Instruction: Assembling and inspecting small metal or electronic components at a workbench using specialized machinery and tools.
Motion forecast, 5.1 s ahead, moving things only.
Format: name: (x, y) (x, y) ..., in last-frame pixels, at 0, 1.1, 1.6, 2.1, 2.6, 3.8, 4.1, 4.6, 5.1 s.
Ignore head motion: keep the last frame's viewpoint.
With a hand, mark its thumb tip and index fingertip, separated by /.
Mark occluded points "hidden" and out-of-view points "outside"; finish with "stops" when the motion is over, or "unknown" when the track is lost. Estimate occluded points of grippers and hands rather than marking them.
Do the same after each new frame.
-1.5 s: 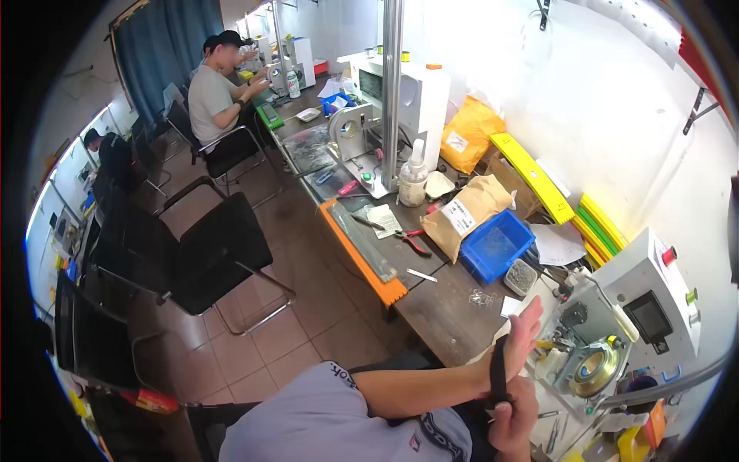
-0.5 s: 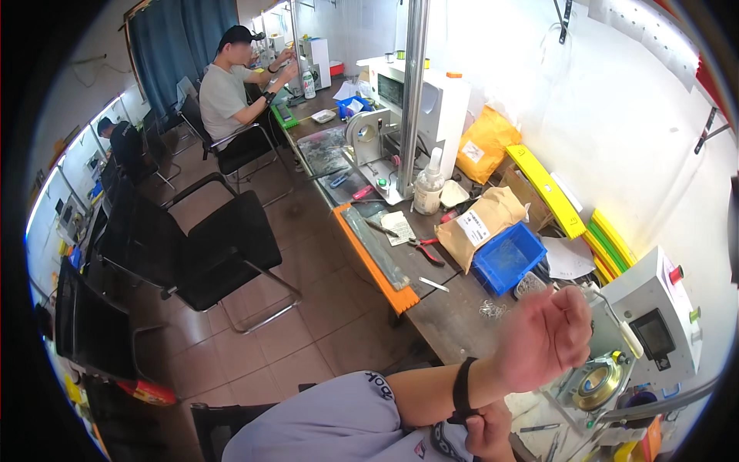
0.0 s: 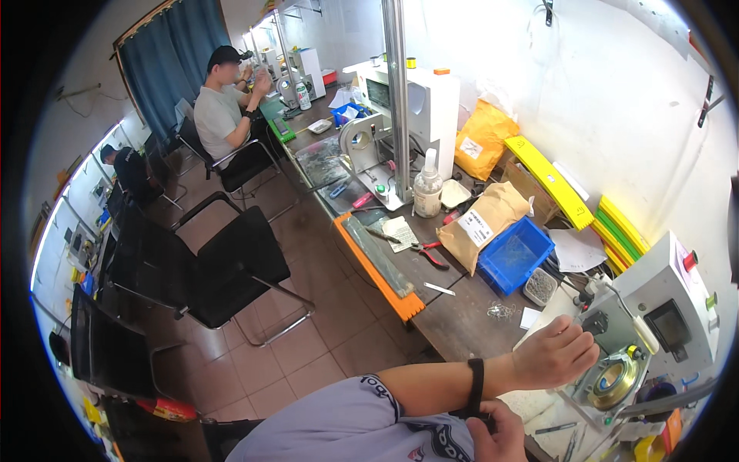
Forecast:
left hand: (585, 357)/(589, 350) (587, 451)/(575, 456) outside outside outside (584, 452)/(578, 443) (584, 459)/(578, 450) (589, 315)/(587, 327) (593, 392)/(589, 391)
right hand: (472, 419)/(474, 406) (486, 398)/(469, 392) (476, 418)/(466, 404) (471, 420)/(464, 408) (479, 421)/(476, 413) (423, 391)/(418, 381) (387, 394)/(378, 386) (472, 424)/(476, 398) (466, 417)/(471, 398)

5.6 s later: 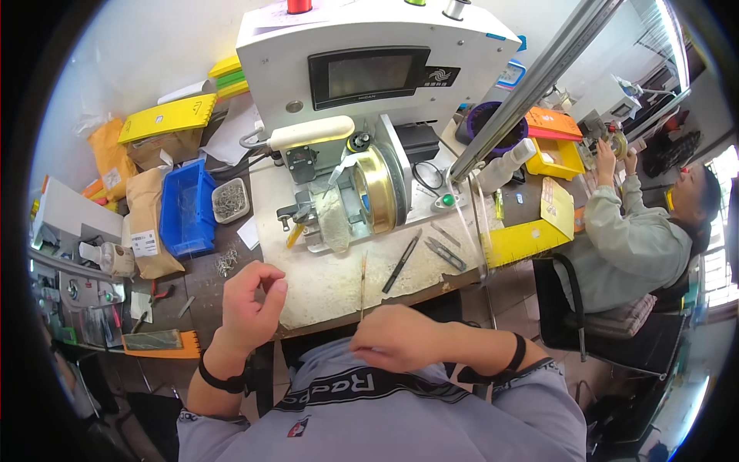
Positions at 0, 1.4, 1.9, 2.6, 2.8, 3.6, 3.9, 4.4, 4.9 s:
left hand: (281, 283)/(277, 280) (282, 238)/(277, 227) (290, 222)/(287, 209) (326, 238)/(325, 238) (318, 248)/(318, 249) (245, 208)/(239, 201) (218, 261)/(216, 255) (244, 274)/(242, 264) (233, 268)/(230, 262)
right hand: (362, 362)/(363, 353) (447, 375)/(439, 370) (405, 363)/(395, 354) (335, 279)/(328, 278) (338, 284)/(331, 282) (371, 354)/(365, 339) (401, 425)/(391, 421) (279, 336)/(274, 326) (260, 304)/(249, 274)

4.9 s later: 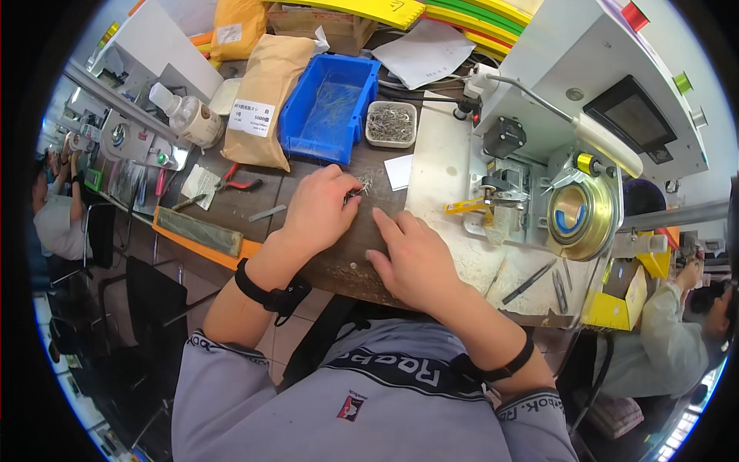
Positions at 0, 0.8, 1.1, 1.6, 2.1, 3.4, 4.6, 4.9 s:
small metal hook: hidden (364, 190) (363, 193) (368, 201) (471, 243) (511, 203) hidden hidden
left hand: (354, 197)/(355, 189) (356, 188)/(360, 180) (356, 187)/(358, 183) (354, 197)/(355, 192) (464, 241)/(461, 241) (446, 185)/(440, 187) (442, 233)/(445, 203) (431, 231)/(438, 200)
right hand: (375, 255)/(380, 216) (364, 236)/(371, 200) (366, 237)/(373, 201) (382, 238)/(387, 217) (482, 244)/(474, 241) (522, 200)/(516, 200) (496, 238)/(488, 236) (467, 292)/(472, 290)

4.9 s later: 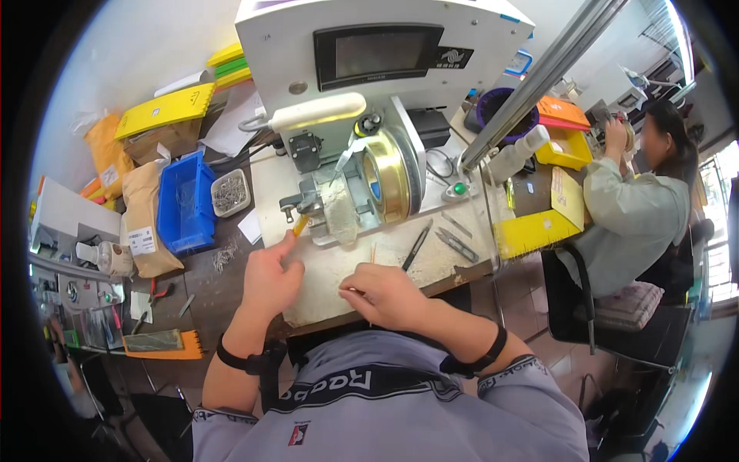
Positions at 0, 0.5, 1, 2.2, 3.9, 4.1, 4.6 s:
left hand: (297, 259)/(295, 230) (297, 256)/(291, 234) (254, 245)/(265, 236) (193, 179)/(188, 198) (232, 181)/(240, 184) (227, 180)/(235, 179) (221, 190)/(229, 185)
right hand: (349, 294)/(354, 291) (379, 301)/(385, 299) (402, 275)/(401, 270) (289, 354)/(282, 327) (513, 215)/(514, 220) stops

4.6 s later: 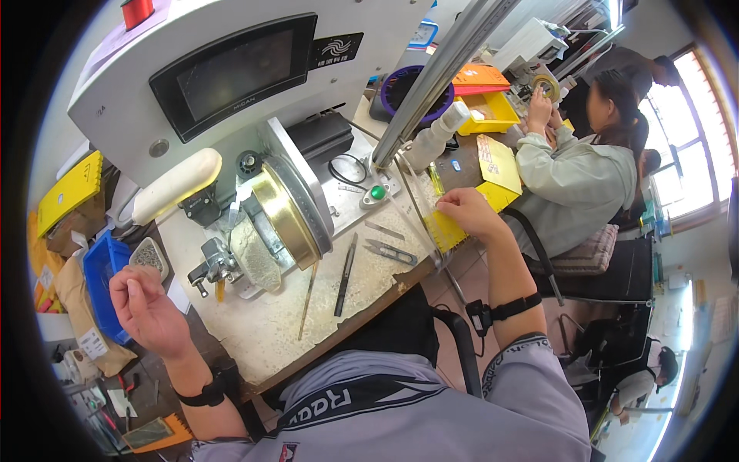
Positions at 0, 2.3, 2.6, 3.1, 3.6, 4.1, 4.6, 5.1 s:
left hand: (130, 283)/(136, 275) (160, 302)/(160, 295) (351, 375)/(352, 353) (344, 340)/(349, 341) (312, 346)/(316, 355) (289, 323)/(290, 331) (295, 330)/(298, 335) (341, 354)/(340, 356)
right hand: (441, 206)/(441, 208) (551, 277)/(553, 281) (483, 253)/(479, 267) (483, 229)/(478, 238) (502, 185)/(495, 181) (600, 185)/(604, 179) (629, 321)/(631, 319) (370, 366)/(358, 328)

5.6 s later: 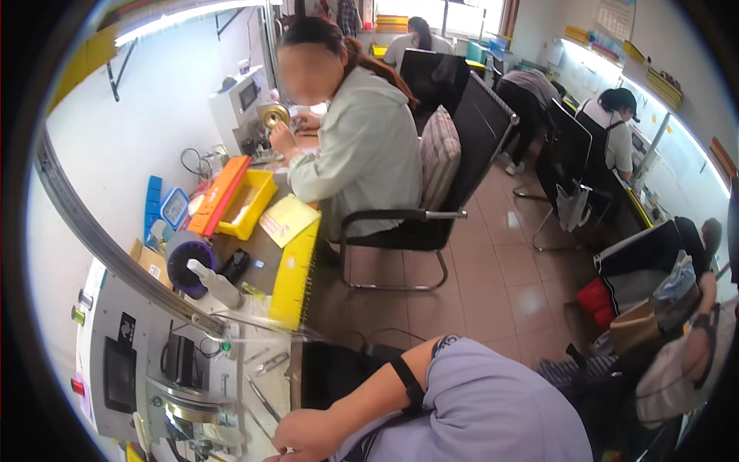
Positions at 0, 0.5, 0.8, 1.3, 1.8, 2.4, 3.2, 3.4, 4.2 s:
left hand: (284, 456)/(295, 461) outside outside outside outside outside outside stops
right hand: outside/(290, 454) (293, 461)/(293, 457) (290, 456)/(291, 451) (288, 456)/(289, 453) (269, 414)/(274, 413) (257, 408)/(264, 409) (263, 410)/(269, 410) stops

